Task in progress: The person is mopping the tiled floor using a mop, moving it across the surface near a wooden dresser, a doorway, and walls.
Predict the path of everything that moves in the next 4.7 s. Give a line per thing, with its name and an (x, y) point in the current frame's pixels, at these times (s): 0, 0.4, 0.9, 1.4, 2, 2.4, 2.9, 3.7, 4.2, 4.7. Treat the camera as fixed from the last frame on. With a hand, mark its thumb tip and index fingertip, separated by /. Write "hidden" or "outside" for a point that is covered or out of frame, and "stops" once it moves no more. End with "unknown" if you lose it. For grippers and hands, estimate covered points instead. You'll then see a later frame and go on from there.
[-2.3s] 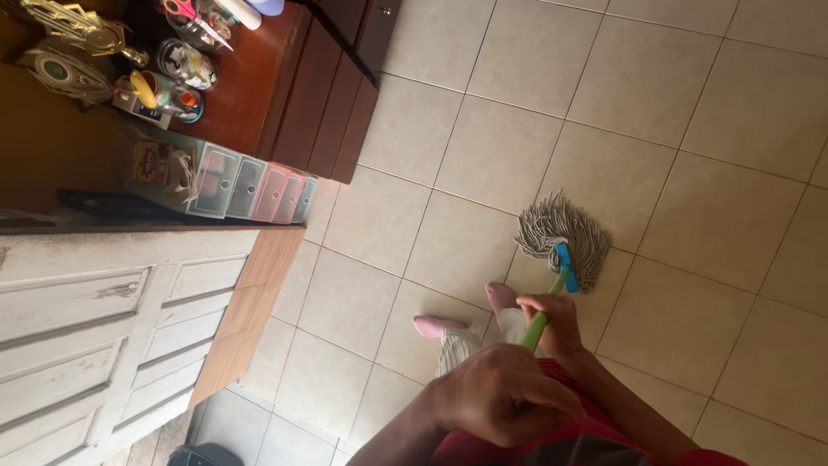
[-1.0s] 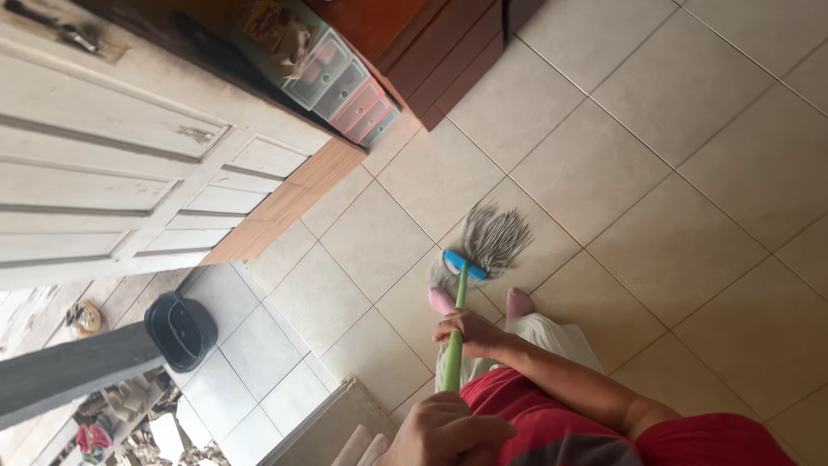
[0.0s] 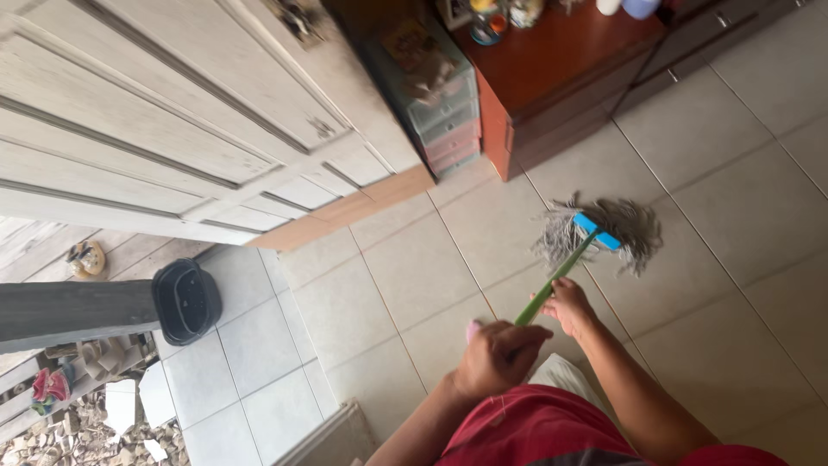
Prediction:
string mop with green handle: (572, 259) (456, 236) (504, 205) (539, 155) (535, 126) (506, 129) (488, 178) (412, 166) (394, 163) (334, 177)
white and brown paneled wooden door: (194, 136) (194, 136) (194, 136) (169, 6) (190, 146) (187, 261) (170, 266) (167, 283) (194, 297) (208, 318)
left hand: (535, 343)/(545, 336) (504, 330)/(515, 322) (423, 133)/(372, 107) (346, 7)/(276, 29) (353, 136)/(300, 167) (369, 222)/(344, 236) (372, 206)/(354, 213) (354, 170)/(321, 225) (367, 185)/(345, 214) (380, 203)/(360, 216)
right hand: (552, 279)/(544, 281) (468, 256)/(464, 262) (550, 212)/(543, 207) (604, 156)/(592, 161) (575, 114)/(561, 127) (559, 105)/(534, 123) (580, 166)/(562, 160) (474, 151)/(464, 155) (467, 136)/(477, 138) (376, 172)/(379, 175)

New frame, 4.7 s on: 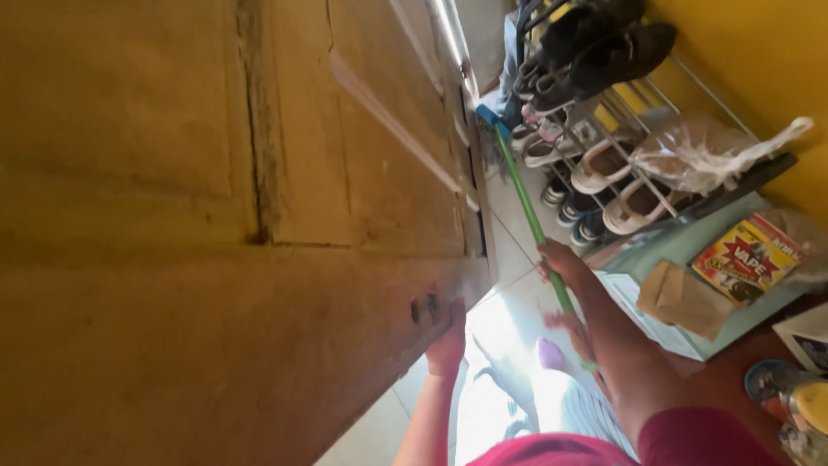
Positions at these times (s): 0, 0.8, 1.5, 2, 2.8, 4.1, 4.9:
string mop with green handle: (521, 192) (552, 310) (548, 295) (554, 327) (510, 284) (544, 412) outside
white and brown paneled wooden door: (265, 207) (261, 218) (254, 204) (257, 205) (258, 202) (258, 202) (439, 257)
left hand: (457, 304)/(438, 287) (463, 300)/(436, 280) (467, 300)/(451, 287) (471, 308)/(459, 293) outside outside outside
right hand: (535, 244)/(533, 245) (616, 453)/(629, 418) (600, 409)/(612, 378) (604, 451)/(619, 413) (524, 342)/(511, 332) (515, 428)/(518, 423) (415, 392)/(413, 362)

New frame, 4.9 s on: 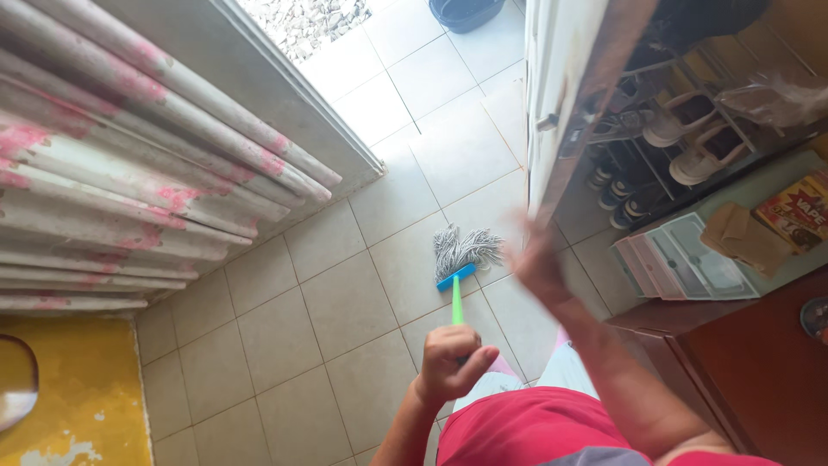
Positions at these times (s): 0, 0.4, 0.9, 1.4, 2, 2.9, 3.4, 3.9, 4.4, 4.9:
string mop with green handle: (457, 293) (434, 272) (432, 266) (447, 265) (481, 247) (500, 196) (499, 192) (481, 207) (474, 206) (494, 228)
white and brown paneled wooden door: (576, 97) (573, 88) (625, 88) (646, 111) (678, 101) (674, 99) (670, 94) (657, 108) (662, 110) (670, 125)
left hand: (497, 350)/(473, 362) (499, 287)/(476, 294) (488, 280)/(469, 290) (497, 279)/(482, 292) (530, 256)/(517, 269) (533, 218)/(518, 231) (542, 219)/(525, 229) (523, 236)/(506, 245) (514, 226)/(500, 238) (512, 290)/(494, 295)
right hand: (506, 248)/(513, 215) (559, 133)/(623, 112) (712, 132)/(776, 110) (773, 108)/(794, 100) (804, 113)/outside (816, 125)/outside (804, 131)/outside (808, 124)/outside (802, 122)/outside (469, 293)/(461, 271)

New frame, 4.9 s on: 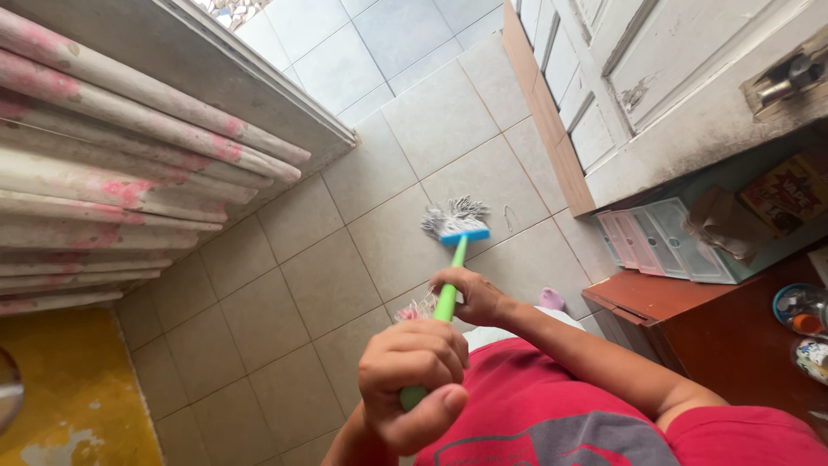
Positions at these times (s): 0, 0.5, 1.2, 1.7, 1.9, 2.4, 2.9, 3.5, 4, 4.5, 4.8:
string mop with green handle: (458, 261) (528, 253) (488, 114) (470, 60) (480, 81) (479, 40) (455, 99) (415, 103) (411, 147) (389, 160) (368, 134)
left hand: (463, 394)/(444, 397) (544, 379)/(513, 371) (525, 221)/(515, 219) (503, 167)/(494, 165) (510, 158)/(497, 161) (515, 113)/(503, 119) (505, 125)/(489, 142) (472, 120)/(454, 138) (464, 156)/(453, 180) (444, 163)/(429, 189) (434, 146)/(429, 166)
right hand: (440, 309)/(431, 287) (501, 297)/(501, 291) (497, 155)/(498, 151) (481, 137)/(479, 117) (488, 155)/(487, 143) (494, 105)/(484, 100) (464, 170)/(468, 161) (441, 160)/(434, 159) (442, 214)/(448, 208) (431, 211)/(423, 212) (412, 181)/(407, 179)

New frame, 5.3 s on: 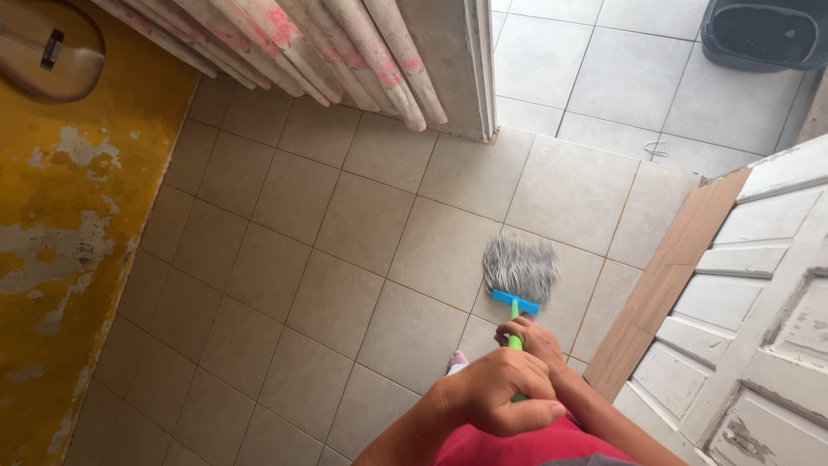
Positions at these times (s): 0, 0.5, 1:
string mop with green handle: (515, 312) (517, 237) (472, 319)
left hand: (552, 415)/(536, 421) (554, 367)/(531, 374) (523, 450)/(492, 451)
right hand: (496, 337)/(500, 335) (505, 272)/(504, 268) (478, 361)/(468, 356)

